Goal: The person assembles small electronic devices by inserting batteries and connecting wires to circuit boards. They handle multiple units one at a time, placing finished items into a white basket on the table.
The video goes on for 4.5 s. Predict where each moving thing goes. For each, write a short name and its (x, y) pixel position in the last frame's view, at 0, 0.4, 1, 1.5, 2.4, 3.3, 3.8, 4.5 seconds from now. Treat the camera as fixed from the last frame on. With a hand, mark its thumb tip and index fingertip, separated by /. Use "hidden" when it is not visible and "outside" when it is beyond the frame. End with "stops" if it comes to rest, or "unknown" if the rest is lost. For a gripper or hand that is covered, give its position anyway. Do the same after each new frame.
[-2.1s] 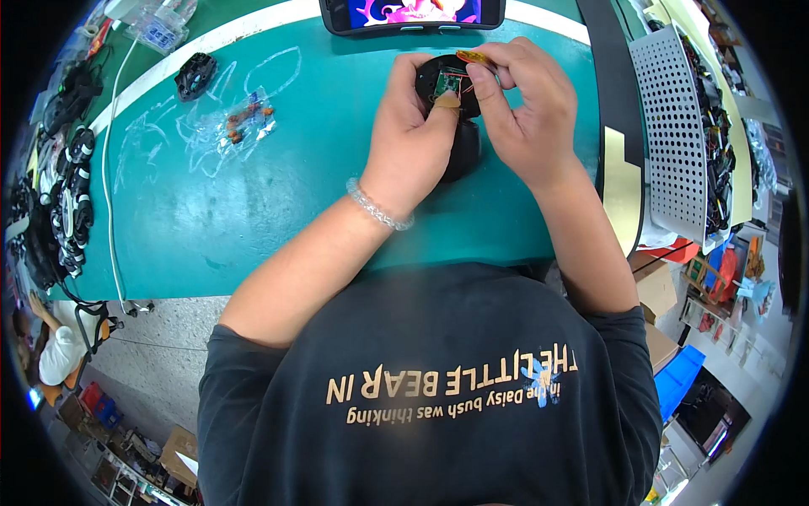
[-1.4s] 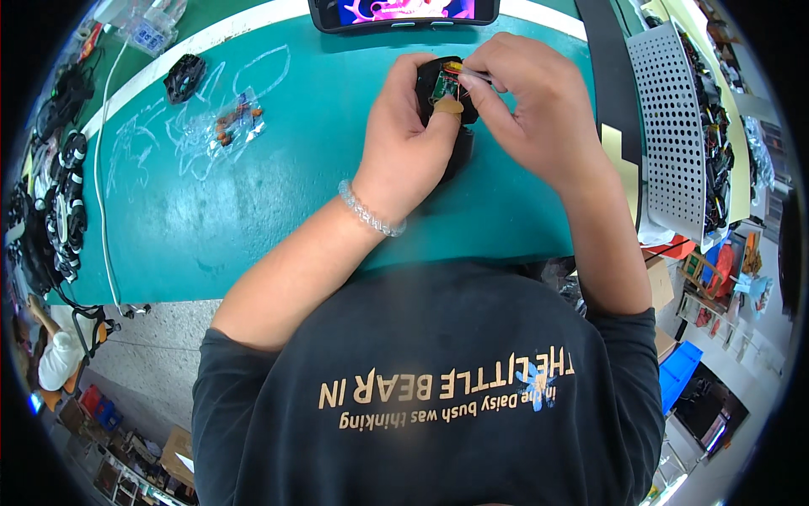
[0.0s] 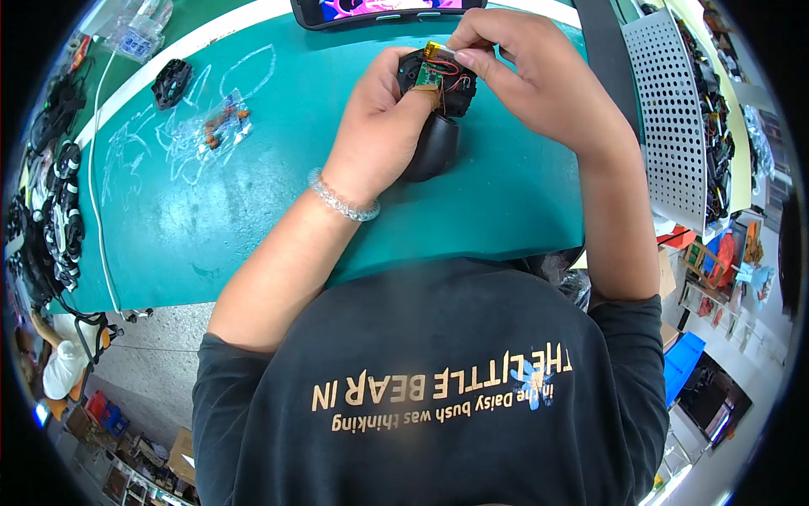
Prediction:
black electronic device with open circuit board: (435, 109) (429, 106) (421, 108) (440, 105) (446, 109) (425, 109) (431, 116) (455, 145)
left hand: (436, 88)/(442, 60) (425, 83)/(438, 60) (418, 88)/(430, 60) (436, 94)/(439, 61) (435, 100)/(438, 65) (422, 79)/(433, 57) (431, 92)/(446, 60) (456, 124)/(464, 90)
right hand: (465, 52)/(476, 52) (458, 56)/(466, 51) (450, 60)/(457, 60) (473, 55)/(470, 83) (448, 77)/(447, 72) (476, 27)/(460, 30) (489, 35)/(474, 41) (462, 97)/(478, 90)

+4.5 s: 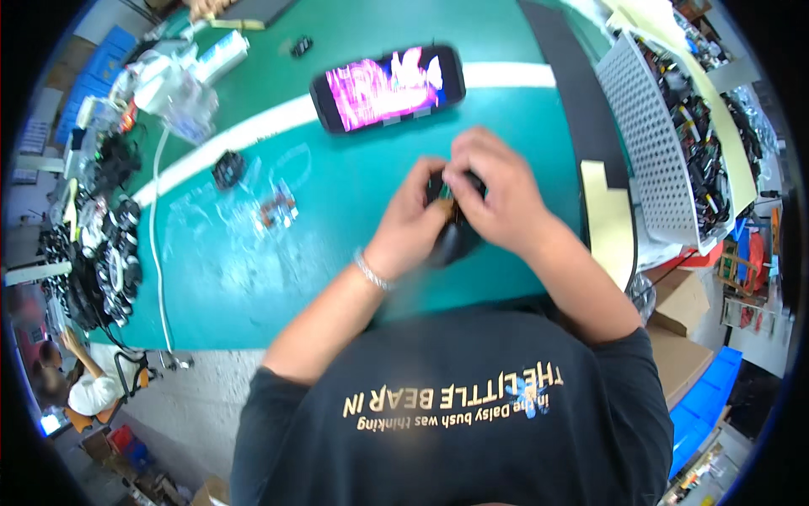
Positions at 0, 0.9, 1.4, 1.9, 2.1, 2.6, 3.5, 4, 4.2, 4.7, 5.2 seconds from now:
black electronic device with open circuit board: (454, 218) (653, 159) (697, 110) (692, 97) (687, 93) stops
left hand: (452, 200)/(457, 171) (655, 215)/(687, 150) unknown
right hand: (451, 179)/(462, 172) (651, 165)/(668, 136) (700, 112)/(701, 98) (689, 105)/(697, 82) (667, 157)/(677, 123) (688, 210)/(701, 198) (697, 205)/(706, 199) stops

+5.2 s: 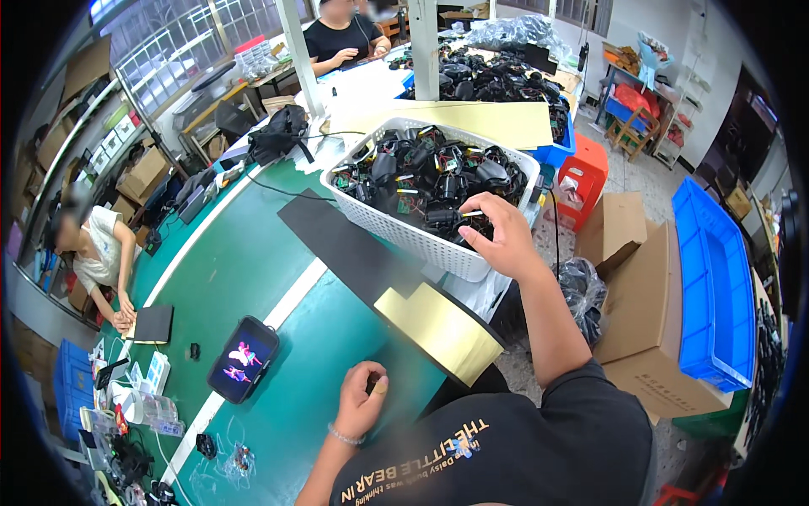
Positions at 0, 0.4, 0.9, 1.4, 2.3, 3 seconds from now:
long yellow sheet: (458, 120) (458, 120) (458, 120) (458, 120) (458, 120) (473, 135)
left hand: (384, 381)/(381, 376) (384, 381)/(381, 377) (389, 374)/(385, 370) (394, 376)/(389, 373) (348, 371)/(346, 371) (385, 100)/(385, 101)
right hand: (465, 229)/(470, 213) (465, 231)/(470, 214) (465, 227)/(466, 208) (478, 217)/(476, 202) (456, 220)/(460, 184) (493, 155)/(486, 153)

